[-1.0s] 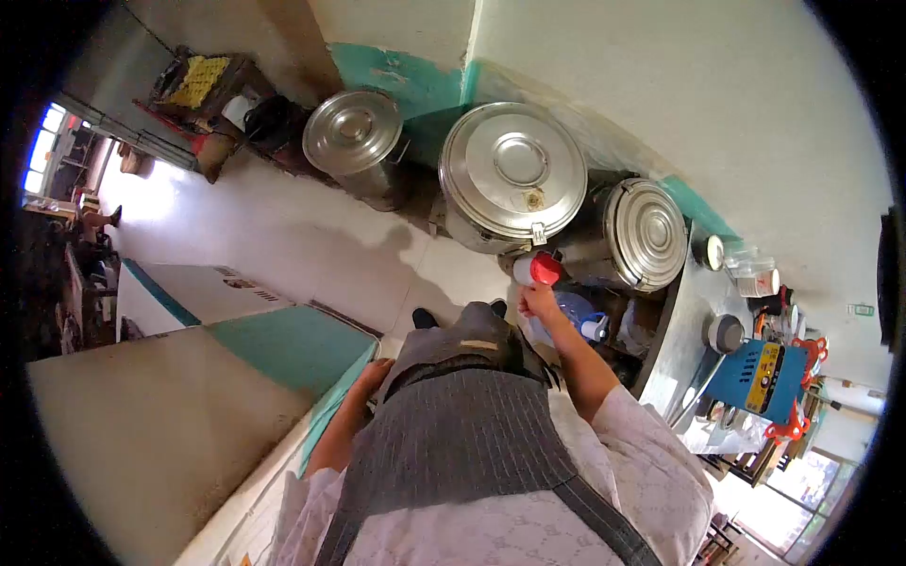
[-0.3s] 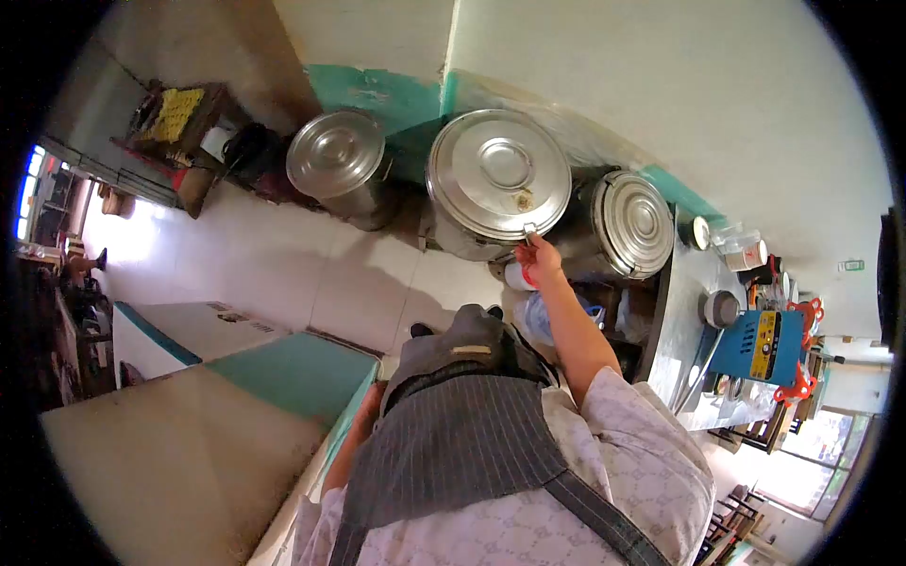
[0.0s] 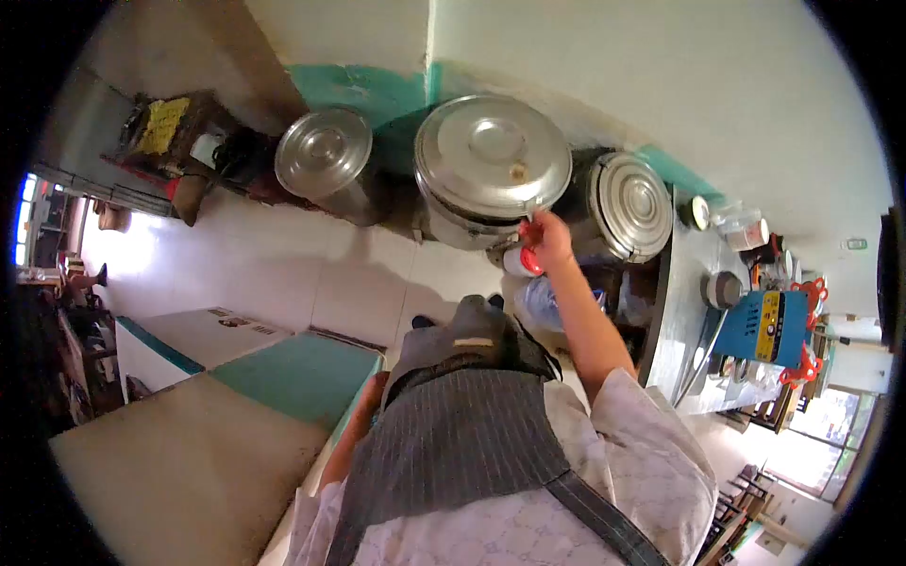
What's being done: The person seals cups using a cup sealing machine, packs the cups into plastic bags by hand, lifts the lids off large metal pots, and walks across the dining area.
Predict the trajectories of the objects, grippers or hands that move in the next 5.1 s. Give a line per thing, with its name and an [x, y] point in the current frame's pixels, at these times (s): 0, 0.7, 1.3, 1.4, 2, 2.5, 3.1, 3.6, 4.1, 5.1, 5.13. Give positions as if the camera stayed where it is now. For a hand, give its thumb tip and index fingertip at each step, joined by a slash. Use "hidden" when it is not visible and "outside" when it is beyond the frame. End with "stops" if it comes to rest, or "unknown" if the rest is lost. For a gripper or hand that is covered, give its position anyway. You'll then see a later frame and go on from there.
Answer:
large round steel pot lid with latch: [495, 151] [500, 119] [499, 149] [496, 155] [489, 162] [489, 162] hidden hidden hidden hidden hidden
left hand: [394, 381]/[395, 378] [399, 379]/[401, 380] [404, 375]/[406, 377] [404, 375]/[406, 376] [401, 387]/[406, 383] [411, 399]/[414, 398] [505, 417]/[504, 414] [576, 457]/[572, 453] [596, 460]/[593, 452] [665, 476]/[661, 470] [668, 475]/[664, 469]
right hand: [537, 210]/[533, 214] [553, 132]/[543, 142] [543, 201]/[537, 209] [537, 212]/[532, 218] [526, 236]/[521, 244] [438, 299]/[446, 303] [440, 287]/[438, 278] [473, 455]/[467, 453] [534, 517]/[518, 510] [622, 535]/[615, 533] [626, 536]/[621, 533]

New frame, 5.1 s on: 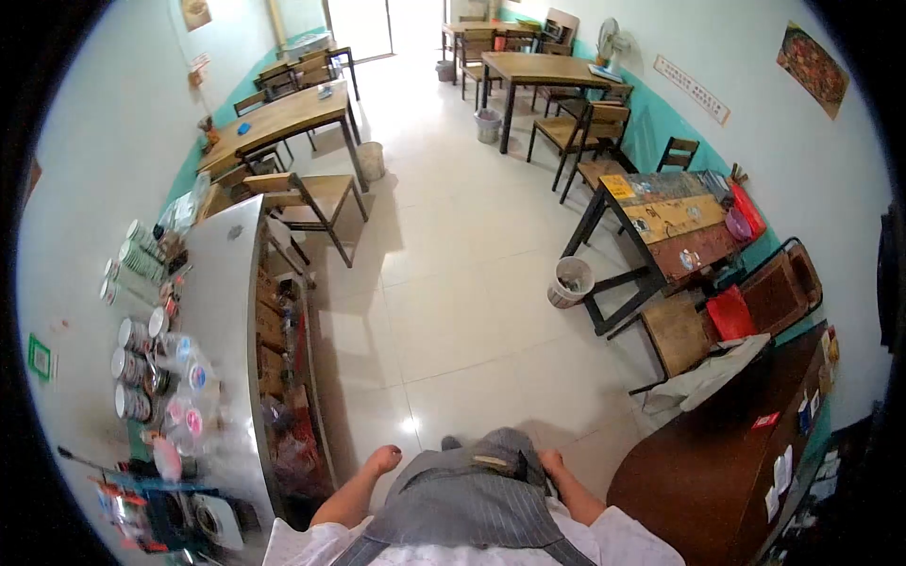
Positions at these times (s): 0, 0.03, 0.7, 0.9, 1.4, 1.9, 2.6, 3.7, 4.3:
left hand: [400, 456]/[399, 454] [398, 448]/[396, 446] [395, 354]/[394, 360] [386, 329]/[387, 336] [335, 278]/[337, 285] [366, 221]/[365, 228] [365, 157]/[364, 163] [377, 76]/[377, 80] outside
right hand: [535, 452]/[536, 456] [536, 442]/[534, 448] [509, 292]/[515, 297] [479, 231]/[482, 237] [421, 224]/[429, 227] [443, 182]/[447, 185] [437, 119]/[437, 121] [422, 70]/[422, 73] [420, 62]/[421, 65]

